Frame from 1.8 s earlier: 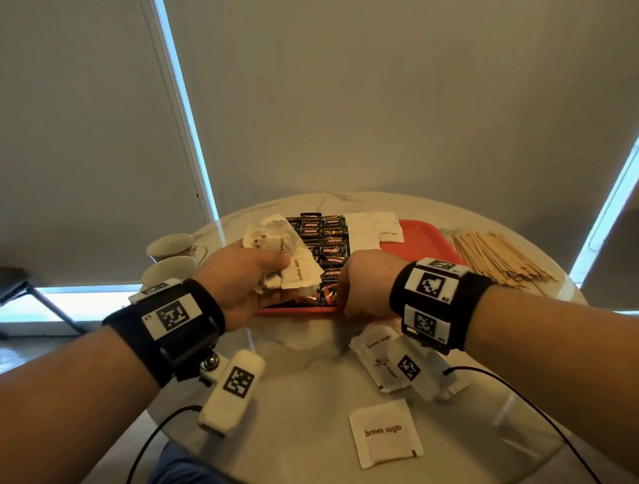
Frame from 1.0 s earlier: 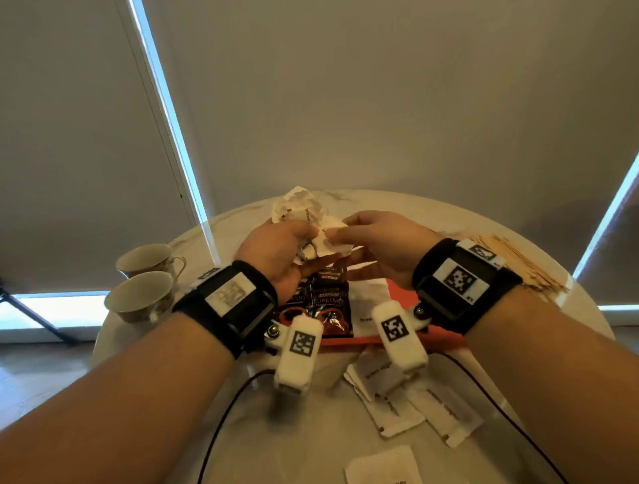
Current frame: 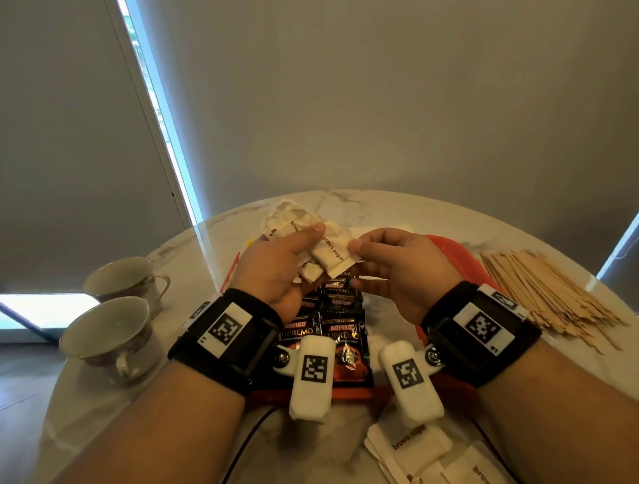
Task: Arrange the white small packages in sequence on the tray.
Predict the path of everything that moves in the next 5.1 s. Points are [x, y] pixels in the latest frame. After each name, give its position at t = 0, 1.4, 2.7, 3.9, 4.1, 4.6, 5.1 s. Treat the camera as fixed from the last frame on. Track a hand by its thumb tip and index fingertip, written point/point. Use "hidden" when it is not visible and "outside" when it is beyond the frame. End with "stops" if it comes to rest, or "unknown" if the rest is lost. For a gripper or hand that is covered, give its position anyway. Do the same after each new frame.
bunch of white sugar packets: [295, 228] [297, 234] [298, 235] [305, 235] [307, 232] [299, 230] [312, 231]
white brown-sugar packet: [336, 250] [366, 213] [399, 263] hidden hidden hidden hidden
white brown-sugar packet: hidden hidden hidden [373, 230] [373, 225] [375, 233] [362, 246]
left hand: [322, 228]/[317, 225] [323, 232]/[311, 233] [323, 241]/[313, 237] [328, 241]/[325, 232] [330, 228]/[326, 224] [325, 230]/[315, 225] [351, 248]/[337, 233]
right hand: [348, 246]/[354, 248] [371, 234]/[386, 226] [418, 261]/[415, 269] [384, 239]/[387, 238] [386, 234]/[385, 228] [384, 238]/[381, 233] [383, 238]/[378, 246]

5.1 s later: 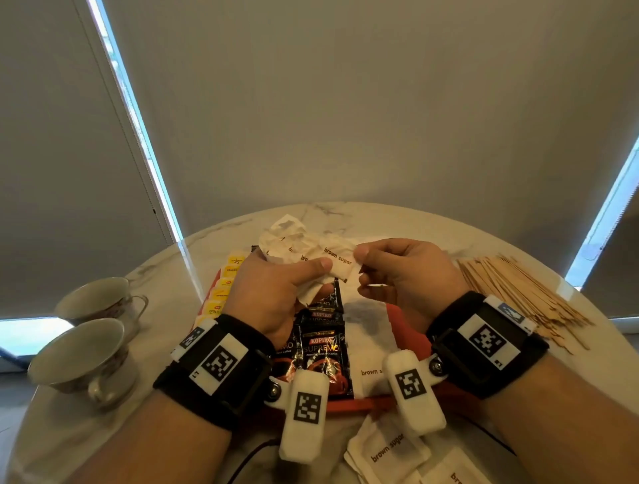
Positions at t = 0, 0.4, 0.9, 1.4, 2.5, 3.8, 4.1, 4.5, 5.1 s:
bunch of white sugar packets: [290, 245] [309, 253] [293, 247] [290, 248] [289, 249] [299, 251] [298, 254] [296, 251] [303, 258]
white brown-sugar packet: [338, 258] [352, 275] [342, 262] [396, 276] [390, 280] hidden [394, 283] hidden hidden
white brown-sugar packet: hidden hidden hidden hidden hidden [343, 260] [404, 261] [399, 283] [397, 285]
left hand: [328, 261]/[314, 247] [346, 278]/[336, 252] [328, 267]/[321, 252] [321, 264]/[306, 251] [316, 262]/[301, 244] [333, 266]/[328, 255] [322, 259]/[317, 257] [317, 258]/[312, 254] [320, 265]/[317, 257]
right hand: [358, 250]/[354, 257] [346, 258]/[347, 260] [352, 267]/[353, 260] [409, 284]/[411, 283] [404, 273]/[402, 290] [356, 269]/[359, 263] [418, 274]/[418, 266] [415, 291]/[418, 289] [413, 277]/[416, 279]

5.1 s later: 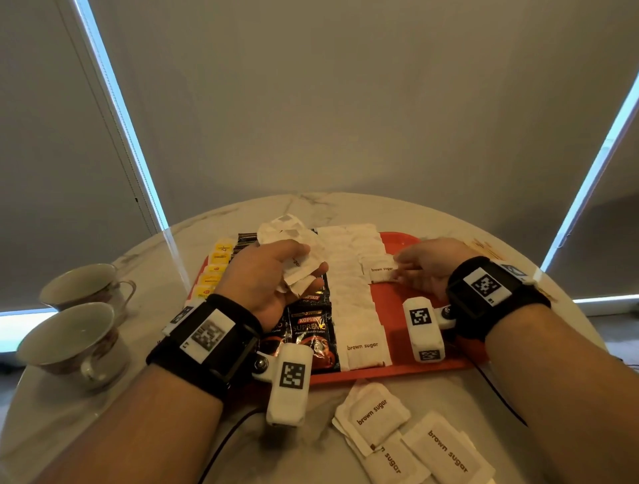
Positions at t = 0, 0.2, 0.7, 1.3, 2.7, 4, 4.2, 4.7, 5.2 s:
bunch of white sugar packets: [292, 242] [319, 255] [303, 253] [284, 242] [277, 236] [275, 235] [274, 236] [275, 239] [288, 250]
white brown-sugar packet: hidden hidden [328, 243] [337, 241] [388, 268] [382, 274] stops
left hand: [308, 249]/[304, 242] [322, 265]/[324, 247] [316, 253]/[318, 242] [303, 246]/[298, 235] [306, 240]/[301, 238] [300, 239]/[296, 236] [299, 238]/[293, 234] [297, 241]/[290, 234] [296, 252]/[296, 243]
right hand: [395, 261]/[398, 262] [357, 234]/[355, 237] [337, 239]/[339, 241] [337, 238]/[336, 234] [406, 283]/[405, 277] [385, 269]/[384, 275] [401, 235]/[401, 240] [394, 219]/[396, 231] [385, 209]/[387, 223]

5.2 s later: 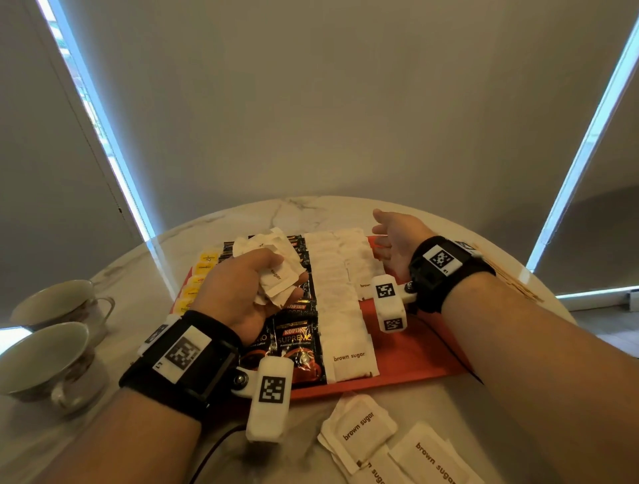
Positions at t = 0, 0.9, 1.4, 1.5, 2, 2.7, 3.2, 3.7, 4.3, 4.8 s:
bunch of white sugar packets: [272, 259] [269, 261] [269, 252] [265, 250] [268, 256] [264, 256] [288, 266] [287, 272] [280, 266] [275, 254]
white brown-sugar packet: hidden [311, 246] [312, 248] [311, 242] [363, 258] [374, 291] [368, 296] hidden hidden hidden
white brown-sugar packet: hidden hidden hidden hidden hidden hidden hidden [308, 263] [328, 244] [320, 256]
left hand: [280, 261]/[280, 252] [275, 249]/[280, 250] [296, 248]/[289, 241] [291, 245]/[286, 239] [288, 254]/[285, 252] [283, 252]/[278, 248] [287, 280]/[302, 253] [295, 272]/[298, 251] [298, 271]/[296, 250] [314, 268]/[302, 245]
right hand: [371, 214]/[374, 227] [323, 241]/[318, 243] [322, 233]/[327, 234] [313, 244]/[318, 239] [376, 266]/[374, 258] [398, 294]/[392, 285] [359, 261]/[356, 267] [317, 260]/[319, 263] [330, 248]/[343, 249] [318, 273]/[320, 258]

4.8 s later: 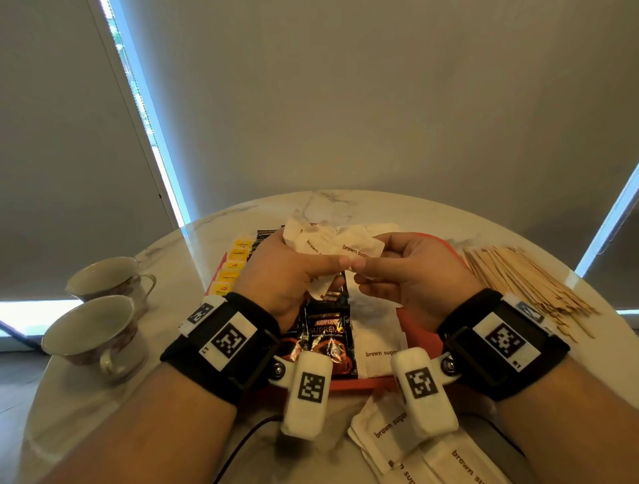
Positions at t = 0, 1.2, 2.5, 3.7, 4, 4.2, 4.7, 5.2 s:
bunch of white sugar packets: [312, 242] [305, 247] [314, 255] [306, 248] [305, 242] [308, 246] [306, 250] [305, 251]
white brown-sugar packet: [357, 247] [415, 296] [416, 299] hidden hidden hidden hidden hidden
white brown-sugar packet: hidden hidden hidden [346, 254] [343, 259] [359, 259] [422, 308] [420, 310]
left hand: [352, 258]/[339, 235] [322, 245]/[313, 241] [322, 260]/[321, 248] [336, 230]/[336, 235] [331, 241]/[326, 232] [333, 245]/[331, 238] [322, 242]/[318, 231] [320, 244]/[316, 231]
right hand: [355, 264]/[356, 249] [434, 301]/[433, 301] [425, 261]/[418, 256] [362, 246]/[366, 256] [353, 273]/[358, 264] [375, 268]/[380, 262] [443, 314]/[440, 311] [437, 296]/[438, 287]

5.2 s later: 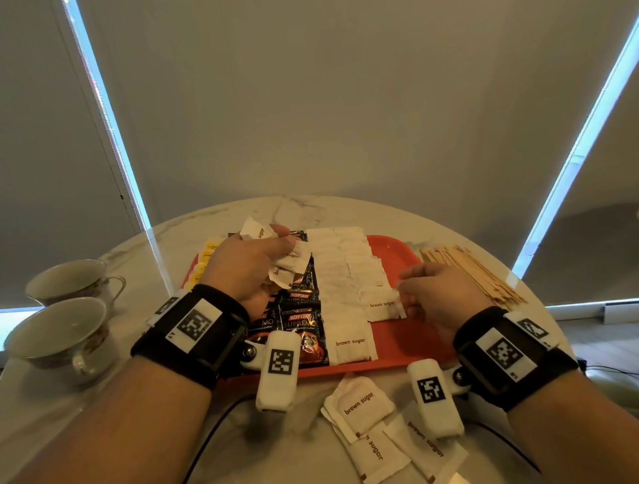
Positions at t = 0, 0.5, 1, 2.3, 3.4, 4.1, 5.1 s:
bunch of white sugar packets: [280, 251] [276, 237] [277, 248] [276, 264] [278, 259] [274, 256] [275, 236]
white brown-sugar packet: hidden [316, 246] [312, 248] [389, 313] stops
left hand: [293, 245]/[290, 233] [308, 256]/[300, 228] [299, 234]/[299, 236] [280, 270]/[283, 246] [286, 266]/[286, 240] [283, 265]/[284, 239] [302, 227]/[306, 237]
right hand: [397, 290]/[398, 283] [334, 248]/[333, 260] [321, 250]/[322, 259] [399, 309]/[398, 303] [397, 242]/[397, 248] [403, 244]/[406, 252] [315, 257]/[321, 255]

